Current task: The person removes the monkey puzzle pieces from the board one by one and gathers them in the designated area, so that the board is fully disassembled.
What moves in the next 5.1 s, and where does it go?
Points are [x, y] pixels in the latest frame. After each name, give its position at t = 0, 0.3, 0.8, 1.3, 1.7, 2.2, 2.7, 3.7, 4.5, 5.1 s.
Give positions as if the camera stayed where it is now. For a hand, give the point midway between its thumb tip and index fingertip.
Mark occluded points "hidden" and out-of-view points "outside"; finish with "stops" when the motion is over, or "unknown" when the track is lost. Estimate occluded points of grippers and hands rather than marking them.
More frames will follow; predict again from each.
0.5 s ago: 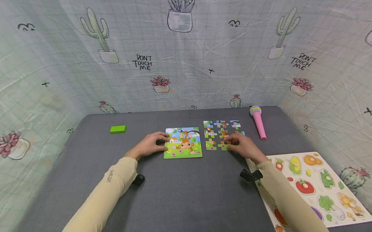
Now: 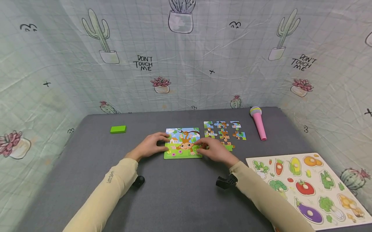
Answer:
green corner jigsaw piece: [195, 151] [194, 151] [194, 152] [194, 152] [194, 150] [194, 150] [194, 149] [211, 143] [243, 147] [242, 147]
right hand: [195, 148] [190, 151] [190, 152] [190, 152] [188, 152] [187, 151] [187, 152] [206, 144] [240, 147] [240, 147]

